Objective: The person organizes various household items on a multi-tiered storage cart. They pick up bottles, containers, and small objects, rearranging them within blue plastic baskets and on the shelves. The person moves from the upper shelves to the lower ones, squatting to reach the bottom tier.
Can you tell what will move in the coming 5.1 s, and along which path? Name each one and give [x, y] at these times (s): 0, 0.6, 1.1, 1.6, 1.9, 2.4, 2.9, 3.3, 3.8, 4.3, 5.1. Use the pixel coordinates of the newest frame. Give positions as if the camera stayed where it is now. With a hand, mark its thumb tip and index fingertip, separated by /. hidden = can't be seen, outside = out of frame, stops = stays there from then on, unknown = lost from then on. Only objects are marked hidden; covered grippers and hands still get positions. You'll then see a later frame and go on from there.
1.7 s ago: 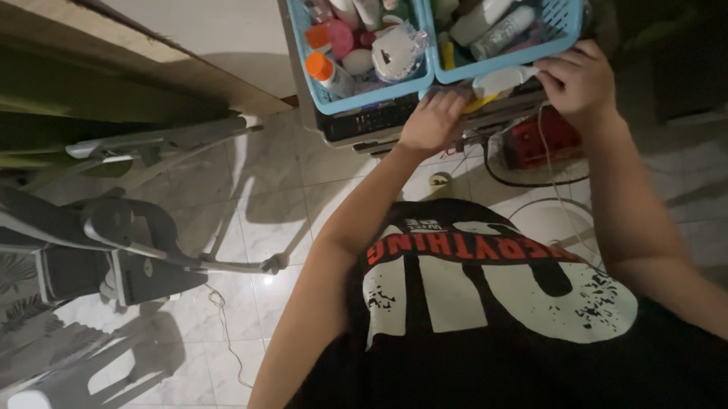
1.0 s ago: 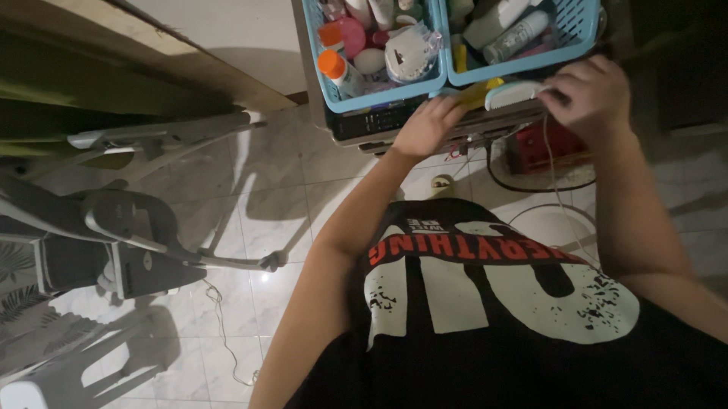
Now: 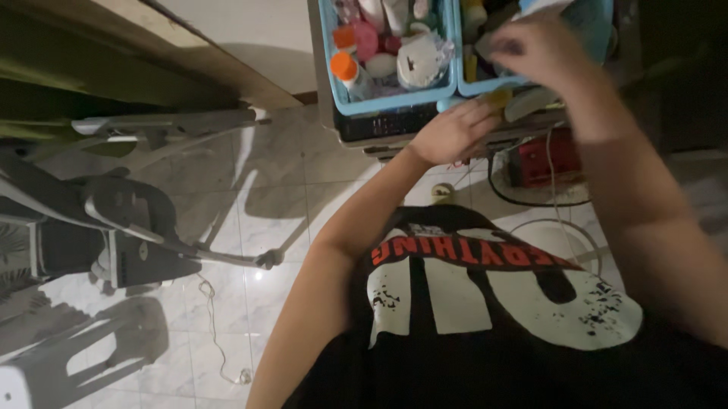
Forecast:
yellow comb: [496, 100] [535, 120] stops
small yellow razor: [470, 65] [498, 56] [457, 96] [455, 104] [465, 90] hidden hidden hidden hidden hidden hidden
white and blue infrared thermometer: [544, 7] [544, 7] [544, 7] [544, 7] [544, 7] [544, 7] outside outside outside [464, 33] [395, 77]
left hand: [479, 144]/[495, 118] [436, 93]/[441, 81] [439, 103]/[444, 95] [416, 107]/[425, 84] [451, 139]/[451, 107] [396, 107]/[393, 87] [423, 111]/[427, 90] [548, 59]/[560, 40] [502, 68]/[501, 37] [418, 75]/[413, 39] [365, 65]/[379, 46]
right hand: [501, 60]/[504, 47] [510, 43]/[501, 29] [464, 83]/[461, 74] [467, 89]/[459, 83] [473, 88]/[473, 79] [433, 68]/[435, 65] [496, 47]/[497, 33] [607, 0]/outside [594, 21]/outside [447, 63]/[454, 18] [406, 98]/[384, 60]

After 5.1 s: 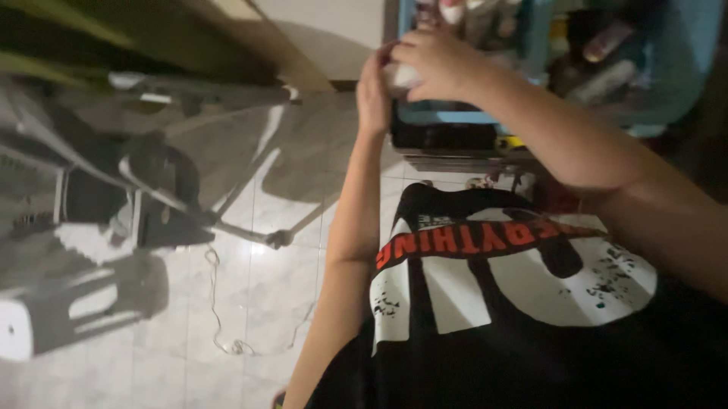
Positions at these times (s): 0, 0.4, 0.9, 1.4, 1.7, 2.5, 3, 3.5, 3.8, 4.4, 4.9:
white and blue infrared thermometer: [403, 76] [434, 76] [416, 84] stops
silver spray bottle with white cap: [601, 83] [601, 83] [601, 83] [601, 83] [601, 83] [602, 65] [603, 55] [617, 52] [624, 51] [639, 48] [639, 48]
round clear plastic lid: hidden hidden hidden hidden hidden hidden hidden [565, 72] [573, 49] [490, 44] hidden
left hand: [375, 59]/[393, 44] [391, 42]/[380, 14] [536, 48]/[536, 38] [531, 56]/[532, 52] [528, 63]/[531, 64] [531, 92]/[539, 78] [558, 85]/[559, 51] [563, 106]/[552, 39] [591, 77]/[567, 34] [487, 59]/[473, 27] [497, 88]/[521, 60]
right hand: [410, 99]/[395, 58] [570, 47]/[568, 33] [543, 99]/[541, 90] [612, 22]/[606, 20] [592, 55]/[598, 49] [612, 62]/[597, 38] [624, 53]/[610, 43] [618, 59]/[598, 51] [589, 71]/[592, 52] [571, 94]/[573, 61] [589, 57]/[591, 29]

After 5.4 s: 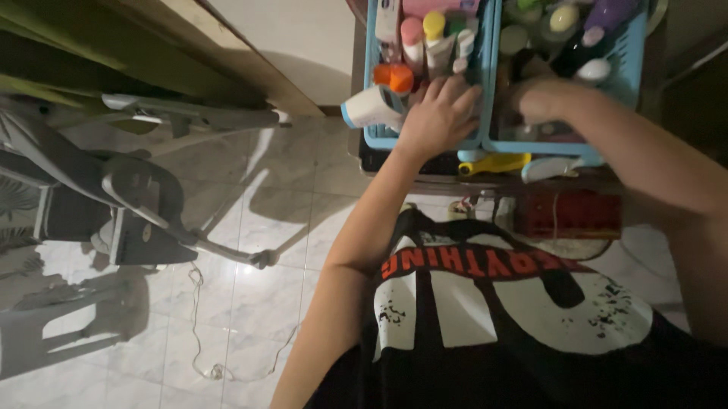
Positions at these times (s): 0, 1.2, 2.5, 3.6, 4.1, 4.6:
round white item in clear plastic wrap: hidden hidden [459, 108] [470, 108] [469, 110] [476, 110]
left hand: [474, 125]/[478, 88] [464, 128]/[473, 86] [463, 127]/[453, 75] [473, 136]/[463, 78] [472, 134]/[454, 77] [479, 134]/[476, 81]
right hand: [524, 117]/[517, 117] [549, 127]/[545, 103] unknown

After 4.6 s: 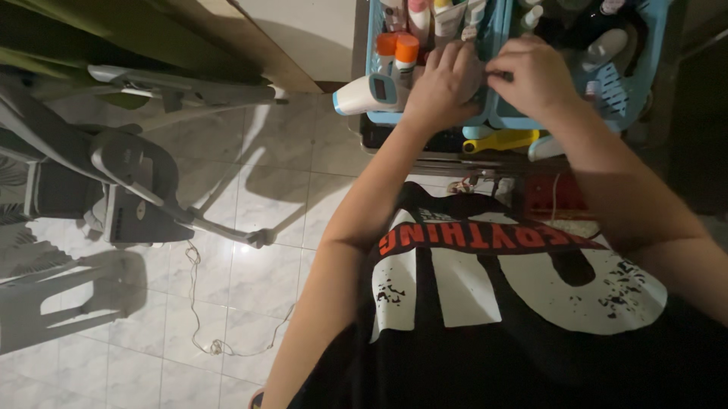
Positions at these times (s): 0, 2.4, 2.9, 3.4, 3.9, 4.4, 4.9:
white and blue infrared thermometer: [367, 94] [367, 94] [367, 94] [397, 88] [390, 90] [364, 72] [356, 75]
round white item in clear plastic wrap: [472, 77] [539, 75] stops
left hand: [475, 105]/[473, 46] [484, 43]/outside [429, 56]/[420, 20] [388, 103]/[361, 57] [393, 114]/[379, 71] [391, 91]/[367, 47] [386, 95]/[359, 54]
right hand: [489, 79]/[491, 70] [620, 52]/[626, 51] [592, 61]/[589, 52] [587, 88]/[588, 89] [508, 87]/[503, 76] [434, 92]/[420, 73] [440, 93]/[435, 87]

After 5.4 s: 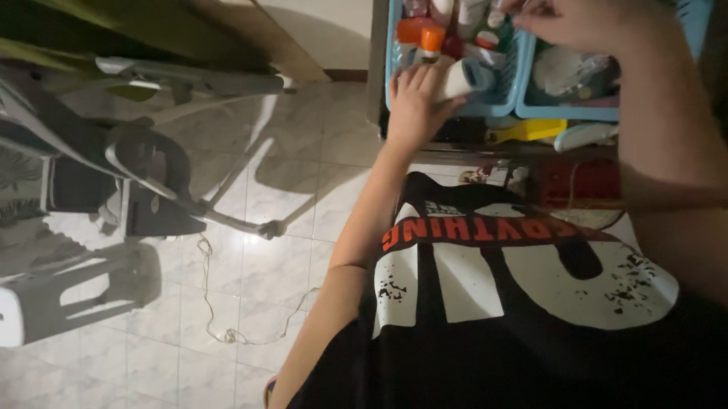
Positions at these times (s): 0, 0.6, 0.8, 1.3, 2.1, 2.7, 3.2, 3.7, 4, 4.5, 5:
white and pale blue brush: [585, 136] [585, 136] [585, 136] [603, 114] [610, 78] hidden hidden hidden hidden hidden hidden
yellow comb: [530, 131] [493, 130] [484, 130] [565, 106] [557, 79] [557, 79] hidden hidden hidden hidden hidden
white and blue infrared thermometer: [464, 80] [450, 83] [476, 69] [476, 69] [476, 69] [476, 69] hidden hidden hidden hidden hidden
clear plastic case with barcode sticker: hidden hidden hidden hidden hidden hidden hidden [494, 90] [495, 91] [491, 90] [446, 108]
left hand: [465, 100]/[446, 61] [433, 103]/[418, 61] [461, 128]/[466, 101] [530, 134]/[560, 109] [483, 149]/[498, 126] [456, 155]/[452, 135] [448, 130]/[446, 112] [479, 110]/[482, 87] [483, 94]/[481, 75] [481, 97]/[480, 79] [445, 123]/[443, 106]
right hand: [519, 23]/[514, 9] [505, 144]/[500, 139] [501, 141]/[495, 134] [603, 123]/[603, 107] [599, 121]/[635, 109] [572, 131]/[622, 120] [522, 129]/[553, 116] [503, 113]/[534, 96] [521, 101]/[558, 87] [541, 88]/[555, 84] [534, 88]/[556, 88]

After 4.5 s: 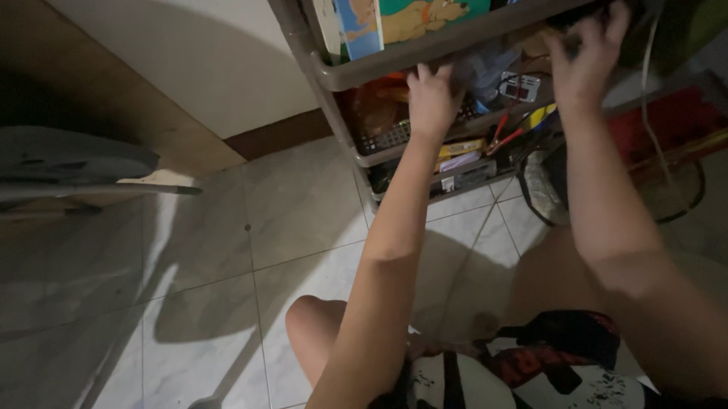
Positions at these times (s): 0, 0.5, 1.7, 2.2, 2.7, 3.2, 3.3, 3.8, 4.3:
clear plastic case with barcode sticker: [473, 68] [416, 109] [407, 140] [388, 142] [390, 151] stops
left hand: [461, 87]/[450, 58] [422, 138]/[409, 108] [416, 174]/[381, 142] [401, 171]/[365, 142] [402, 179]/[368, 151] [398, 176]/[363, 151] stops

